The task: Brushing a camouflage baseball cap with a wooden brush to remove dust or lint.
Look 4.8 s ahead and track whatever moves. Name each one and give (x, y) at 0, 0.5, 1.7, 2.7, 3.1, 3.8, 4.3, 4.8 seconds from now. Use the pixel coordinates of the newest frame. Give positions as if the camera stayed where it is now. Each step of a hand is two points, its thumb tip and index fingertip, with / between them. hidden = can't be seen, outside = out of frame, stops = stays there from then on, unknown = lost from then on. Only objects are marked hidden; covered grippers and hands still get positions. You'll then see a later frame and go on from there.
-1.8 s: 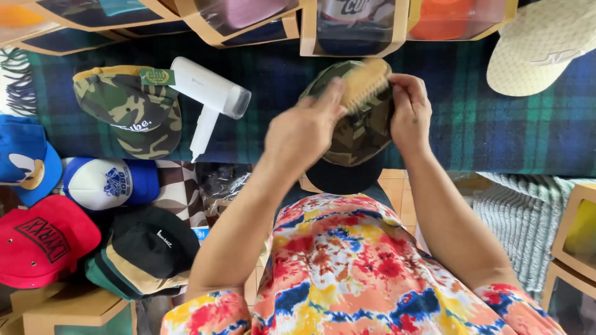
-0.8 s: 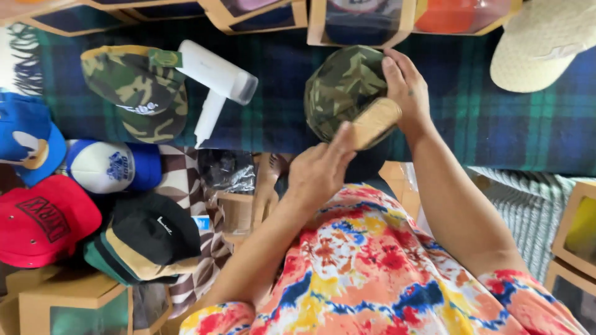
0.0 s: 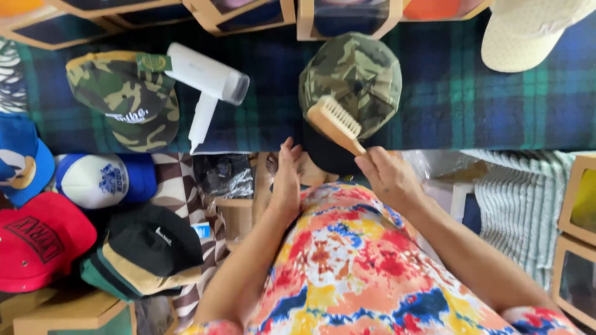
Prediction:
wooden brush: (337, 125) (326, 157) (401, 143) (430, 81) (432, 125) (413, 94) (402, 66) (419, 77)
left hand: (282, 147)/(290, 139) (280, 139)/(308, 147) (308, 145)/(312, 145) (305, 144)/(304, 145) (338, 102)/(322, 76) (361, 102)/(351, 71) (368, 106)/(364, 77) (368, 106)/(364, 77)
right hand: (357, 161)/(365, 159) (354, 172)/(355, 173) (434, 161)/(439, 159) (438, 120)/(449, 124) (434, 159)/(438, 156) (410, 129)/(397, 136) (412, 91)/(411, 75) (426, 114)/(437, 86)

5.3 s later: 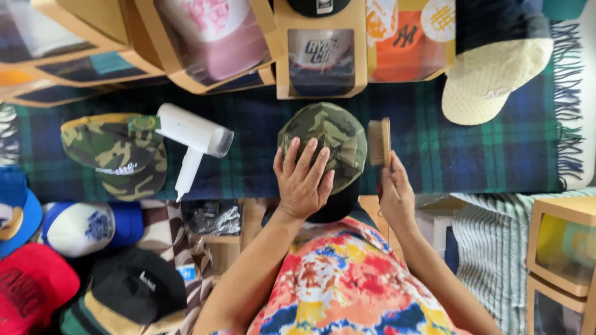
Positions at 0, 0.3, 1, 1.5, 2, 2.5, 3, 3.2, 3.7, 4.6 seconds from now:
wooden brush: (382, 144) (377, 139) (333, 116) (305, 99) (322, 96) (340, 132) (278, 151) (280, 143) (317, 166) (310, 99)
left hand: (332, 172)/(328, 148) (332, 173)/(328, 149) (345, 148)/(326, 124) (299, 110)/(296, 109) (308, 105)/(305, 108) (327, 154)/(323, 123) (273, 178)/(263, 156) (274, 163)/(266, 143) (301, 191)/(300, 169) (293, 113)/(295, 114)
right hand: (387, 169)/(390, 154) (388, 170)/(391, 147) (336, 184)/(351, 150) (306, 181)/(311, 160) (310, 179)/(313, 158) (323, 171)/(327, 164) (326, 166)/(330, 162) (327, 162)/(331, 159) (328, 170)/(334, 167) (330, 170)/(329, 160)

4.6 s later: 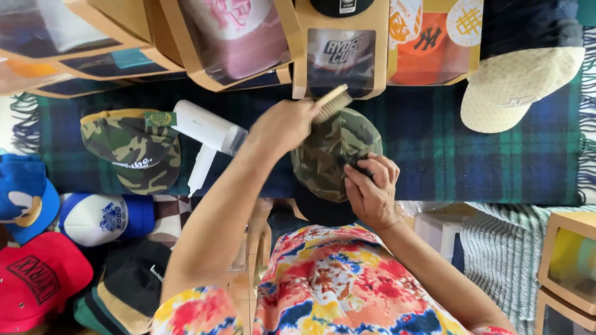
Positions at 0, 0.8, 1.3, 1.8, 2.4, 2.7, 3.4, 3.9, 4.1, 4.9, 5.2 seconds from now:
wooden brush: (330, 104) (305, 140) (382, 121) (325, 113) (393, 126) (398, 135) (380, 152) (307, 214) (365, 207) (356, 221) (344, 209)
left hand: (311, 118)/(312, 118) (315, 171)/(322, 177) (335, 175)/(320, 156) (335, 178)/(323, 157) (332, 179)/(323, 156) (316, 187)/(304, 159) (304, 189)/(297, 181) (272, 187)/(291, 197) (298, 192)/(296, 193) stops
right hand: (345, 177)/(345, 167) (332, 177)/(329, 149) (402, 151)/(403, 134) (355, 115)/(345, 106) (410, 151)/(409, 146) (410, 164)/(410, 164) (391, 178)/(392, 181) (326, 228)/(337, 221) (387, 221)/(393, 212) (381, 222)/(383, 221) (370, 216)/(370, 205)

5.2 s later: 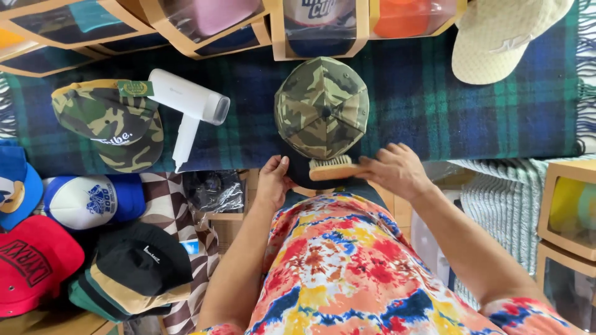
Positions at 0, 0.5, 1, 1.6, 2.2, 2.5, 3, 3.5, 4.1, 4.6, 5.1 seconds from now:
wooden brush: (333, 169) (345, 108) (376, 112) (371, 114) (316, 68) (283, 67) (284, 71) (271, 109) (265, 148) (247, 132) (285, 171)
left hand: (286, 159)/(287, 161) (311, 154)/(284, 131) (328, 151)/(305, 122) (326, 152)/(302, 122) (302, 97)/(303, 80) (275, 84)/(268, 67) (274, 90)/(267, 97) (267, 129)/(260, 115) (271, 163)/(261, 150) (253, 147)/(256, 156) (231, 181)/(262, 172)
right hand: (360, 173)/(360, 163) (359, 140)/(364, 140) (380, 132)/(370, 152) (380, 142)/(382, 130) (318, 145)/(321, 121) (322, 144)/(323, 128) (322, 143)/(323, 128) (331, 126)/(334, 122) (331, 123)/(336, 122) (322, 138)/(326, 134) (309, 177)/(312, 172)

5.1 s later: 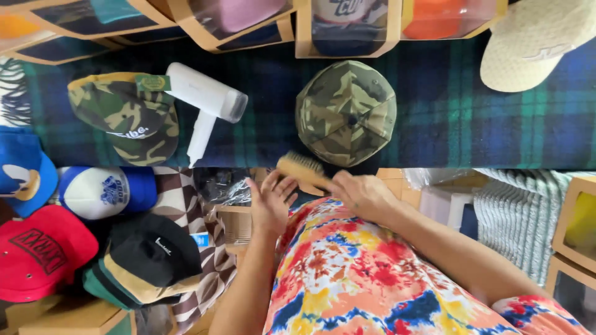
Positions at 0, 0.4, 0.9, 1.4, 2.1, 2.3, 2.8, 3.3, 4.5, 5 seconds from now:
wooden brush: (304, 171) (409, 166) (381, 171) (372, 147) (384, 66) (404, 65) (392, 90) (395, 72) (373, 50) (401, 75)
left hand: (247, 177)/(278, 168) (310, 145)/(310, 146) (309, 145)/(310, 147) (304, 145)/(293, 133) (358, 137)/(351, 116) (356, 135)/(351, 116) (365, 123)/(358, 109) (362, 119)/(356, 110) (356, 117)/(353, 108) (357, 117)/(353, 108)
right hand: (329, 179)/(331, 173) (434, 183)/(435, 187) (404, 182)/(405, 177) (410, 169)/(411, 160) (413, 100)/(405, 95) (416, 106)/(420, 80) (410, 127)/(415, 103) (415, 116)/(420, 91) (392, 43)/(389, 42) (426, 76)/(422, 72)

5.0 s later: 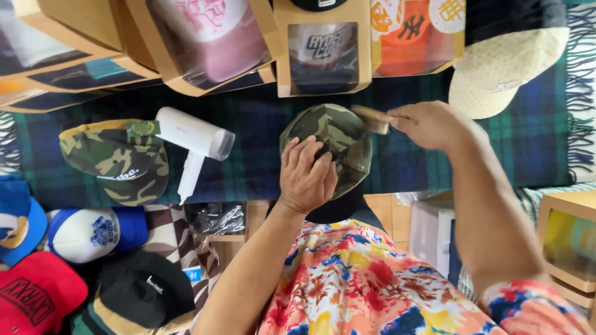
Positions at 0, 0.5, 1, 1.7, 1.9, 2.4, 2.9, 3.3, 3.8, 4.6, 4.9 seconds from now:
wooden brush: (372, 118) (361, 125) (368, 145) (356, 142) (371, 158) (385, 121) (327, 137) (327, 100) (352, 131) (274, 179) (324, 154)
left hand: (333, 162)/(329, 154) (333, 164)/(327, 160) (334, 163)/(329, 156) (334, 164)/(331, 157) (332, 166)/(328, 157) (334, 163)/(329, 155) (323, 159)/(298, 121) (317, 112)/(311, 110) (327, 145)/(329, 121) (270, 185)/(263, 172) (308, 181)/(299, 157)
right hand: (394, 119)/(391, 115) (384, 158)/(382, 138) (385, 178)/(380, 174) (372, 175)/(375, 171) (381, 173)/(376, 184) (391, 151)/(390, 155) (319, 181)/(324, 162) (324, 180)/(327, 167) (328, 179)/(329, 167) (345, 139)/(348, 120) (350, 135)/(354, 111)

